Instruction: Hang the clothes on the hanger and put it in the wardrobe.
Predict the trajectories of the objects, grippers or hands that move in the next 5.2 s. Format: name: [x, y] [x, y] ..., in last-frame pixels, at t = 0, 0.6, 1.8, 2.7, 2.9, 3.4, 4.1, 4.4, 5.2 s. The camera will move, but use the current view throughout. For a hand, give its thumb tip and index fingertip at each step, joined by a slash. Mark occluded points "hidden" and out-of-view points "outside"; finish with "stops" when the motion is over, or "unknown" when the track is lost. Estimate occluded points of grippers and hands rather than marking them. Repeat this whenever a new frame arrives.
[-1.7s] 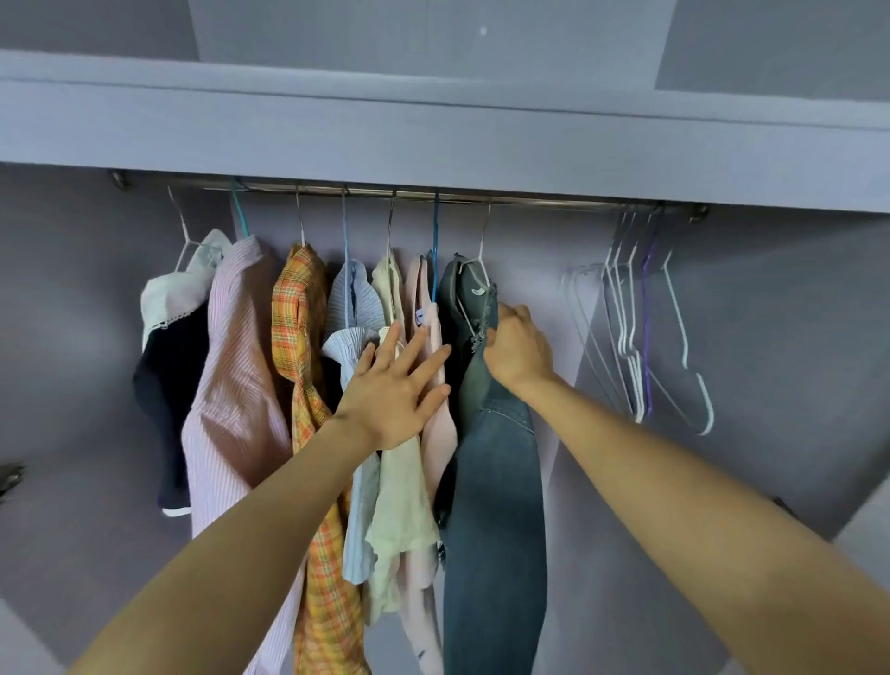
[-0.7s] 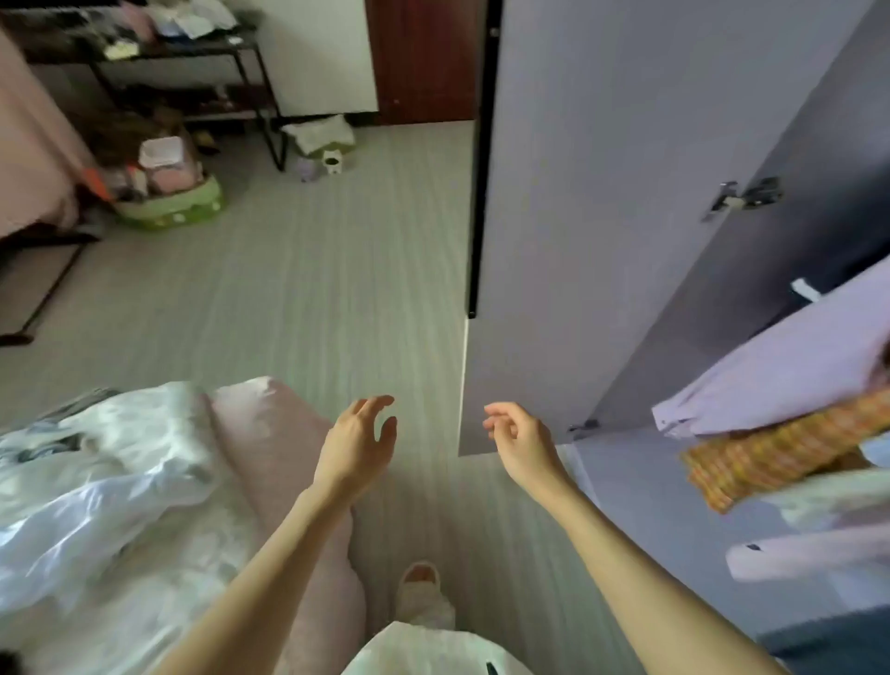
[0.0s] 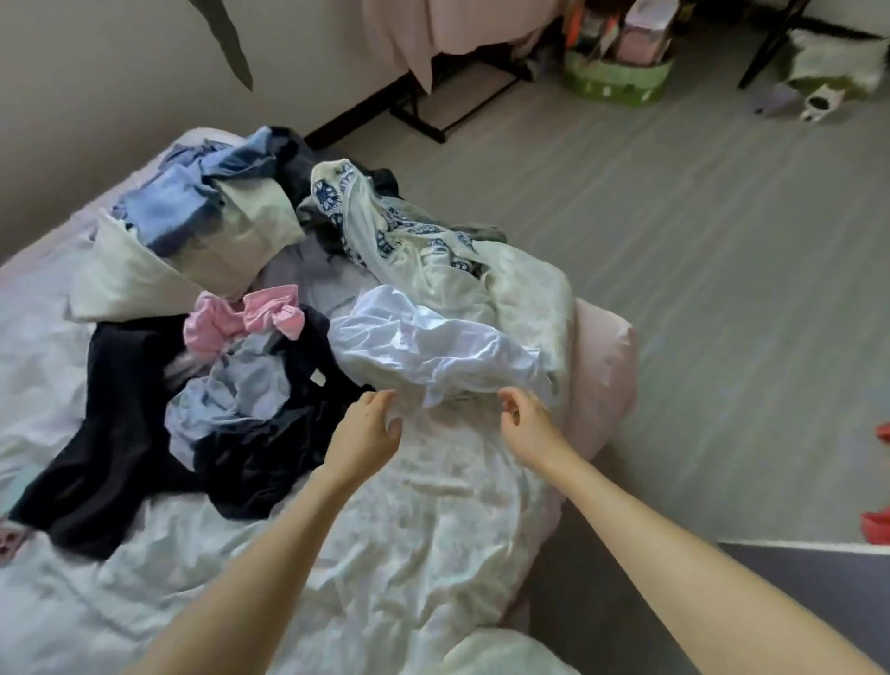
white T-shirt with black cat print: [431, 348] [435, 370] [456, 408] outside outside outside hidden hidden hidden
left hand: [394, 415]/[395, 391] [397, 368]/[403, 360] [476, 448]/[478, 451] outside unknown
right hand: [505, 411]/[498, 388] [482, 379]/[484, 382] [619, 383]/[618, 394] unknown

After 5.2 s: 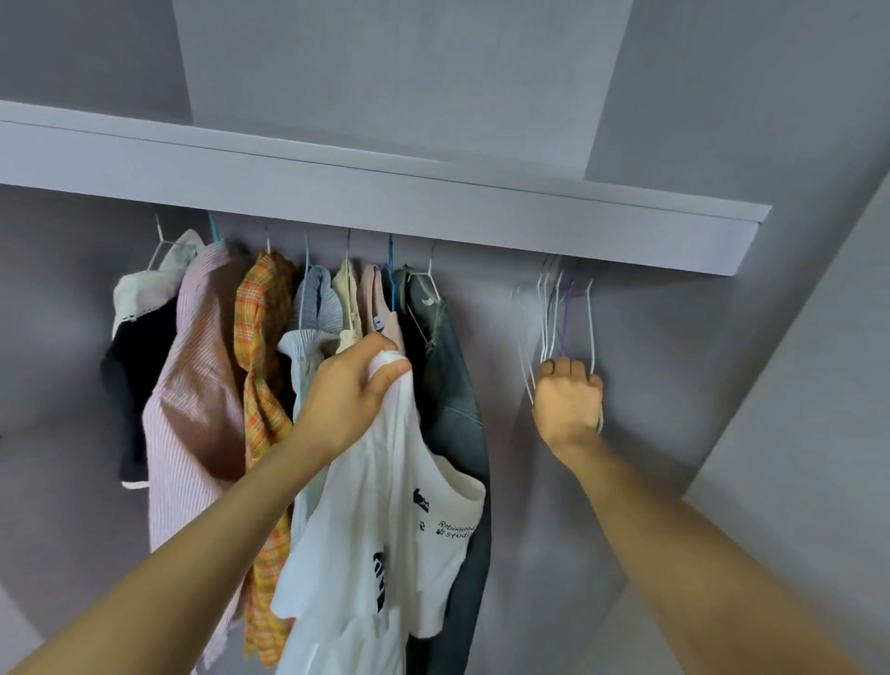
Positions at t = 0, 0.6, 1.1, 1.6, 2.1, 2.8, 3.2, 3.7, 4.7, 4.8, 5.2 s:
white T-shirt with black cat print: [382, 522] [353, 547] [310, 640] outside outside outside outside outside outside outside outside
white wire hanger: [542, 327] [533, 339] [493, 392] [455, 512] [458, 584] [460, 507] [328, 540] [325, 533] [256, 549] [242, 552] [251, 549]
left hand: [406, 359]/[400, 362] [371, 386]/[366, 390] [334, 462]/[326, 470] [288, 522]/[264, 546] [241, 557]/[232, 564] [285, 551]/[304, 539] [241, 527]/[258, 528] [106, 577]/[101, 602] outside outside/[8, 540] [11, 517]/[34, 516]
right hand: [553, 389]/[554, 366] [548, 361]/[548, 350] [494, 504]/[519, 444] [449, 559]/[449, 563] [443, 562]/[440, 543] [536, 579]/[516, 623] [409, 562]/[401, 602] [433, 519]/[411, 546] [334, 508]/[321, 538] [316, 493]/[305, 524] [288, 490]/[285, 531]

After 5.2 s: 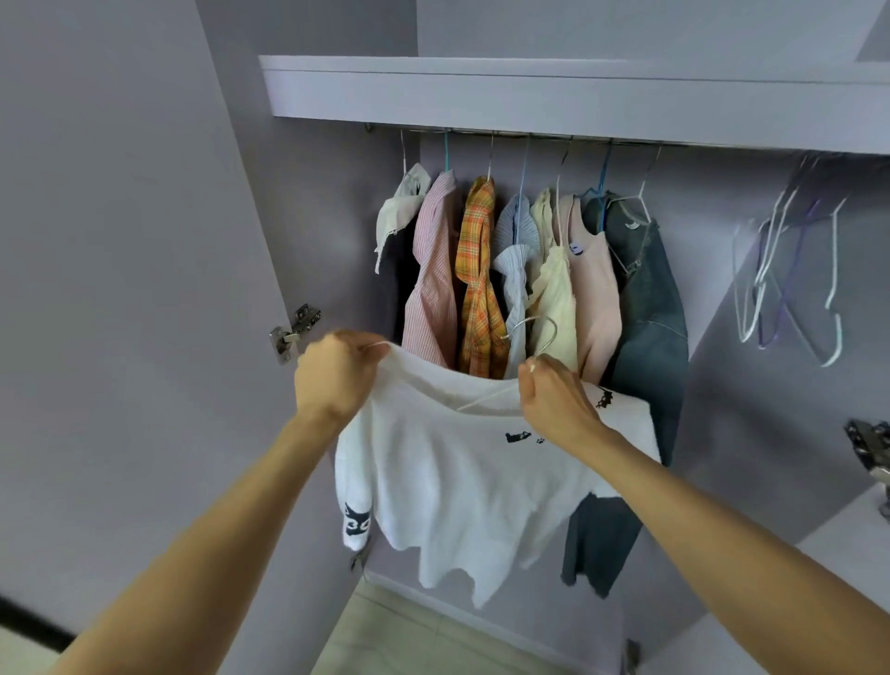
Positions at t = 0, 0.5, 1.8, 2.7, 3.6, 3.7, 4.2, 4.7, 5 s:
white T-shirt with black cat print: [473, 473] [460, 482] [486, 507] [441, 495] [782, 639] [765, 593] [731, 498] [638, 466] [622, 428]
white wire hanger: [508, 397] [509, 375] [510, 391] [481, 393] [773, 429] [770, 405] [747, 344] [674, 326] [664, 284]
dark denim jacket: [644, 362] [644, 362] [644, 362] [644, 362] [679, 390] [682, 378] [666, 347] [573, 350] [573, 348]
left hand: [379, 343]/[386, 347] [348, 413]/[343, 422] [424, 382]/[424, 396] [391, 382]/[397, 391] [634, 355]/[655, 319] [640, 342]/[677, 297] [679, 314]/[677, 303] [588, 303]/[593, 291] [591, 300]/[603, 269]
right hand: [531, 361]/[534, 388] [559, 340]/[555, 364] [589, 388]/[574, 362] [575, 431]/[567, 410] [867, 500]/[835, 490] [838, 481]/[812, 471] [792, 385]/[783, 392] [688, 365]/[685, 370] [667, 328]/[667, 314]

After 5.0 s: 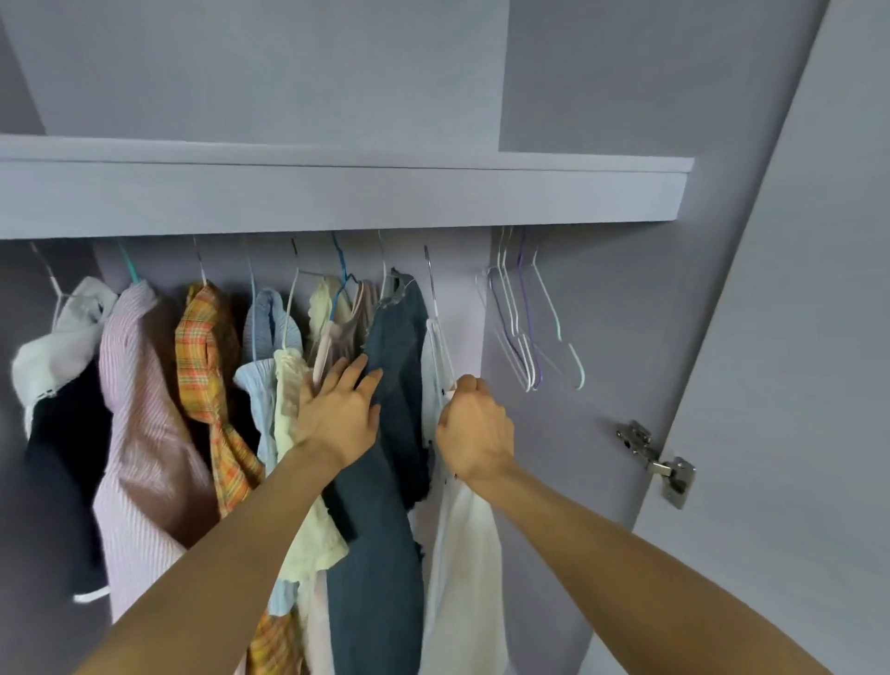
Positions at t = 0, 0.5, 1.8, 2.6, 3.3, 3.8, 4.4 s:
white T-shirt with black cat print: [462, 536] [437, 443] [466, 448] stops
white wire hanger: [442, 362] [428, 309] hidden hidden hidden hidden hidden
dark denim jacket: [378, 480] [382, 458] [412, 381] stops
right hand: [462, 408]/[456, 391] [439, 337]/[436, 330] outside unknown

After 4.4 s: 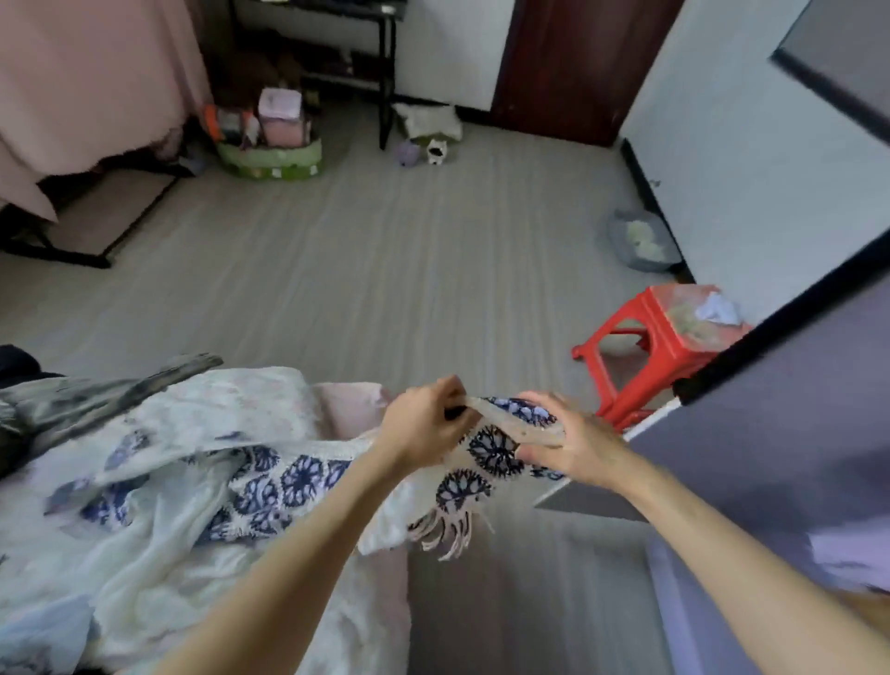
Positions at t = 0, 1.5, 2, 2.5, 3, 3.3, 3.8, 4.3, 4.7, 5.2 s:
cream cardigan with blue crochet flowers: [348, 480] outside outside outside hidden hidden hidden outside outside outside
left hand: [476, 406]/[462, 406] outside outside outside outside outside outside outside outside outside
right hand: [507, 447]/[507, 398] outside outside outside unknown

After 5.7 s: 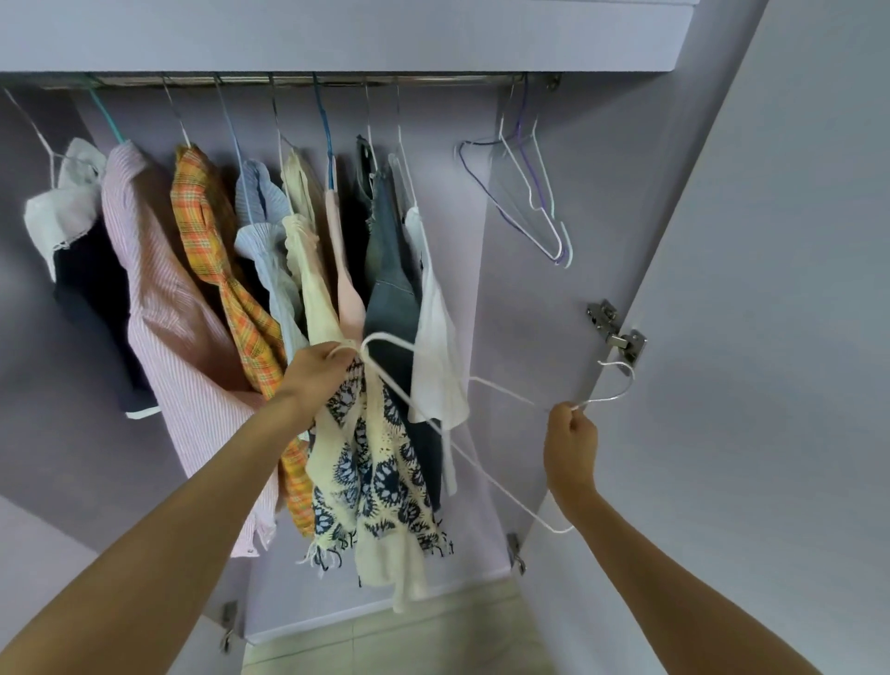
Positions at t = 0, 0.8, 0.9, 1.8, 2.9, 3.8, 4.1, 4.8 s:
cream cardigan with blue crochet flowers: [373, 473] [332, 472] [332, 478] [299, 516] [296, 510] [284, 474] [264, 476] [232, 492]
white wire hanger: [487, 425] [421, 407] [397, 392] [375, 433] [285, 490] [252, 397] [252, 384] [214, 393]
left hand: [350, 347]/[358, 365] [309, 322]/[326, 327] [308, 338]/[320, 325] [267, 417]/[280, 412] [137, 471]/[164, 461] [44, 439]/[58, 430] [84, 422]/[83, 422] [25, 455]/[23, 460]
right hand: [558, 411]/[556, 431] [454, 373]/[456, 398] [449, 361]/[452, 387] [414, 397]/[389, 418] [380, 415]/[359, 402] [408, 332]/[396, 338] [393, 368]/[389, 347] [358, 340]/[356, 332]

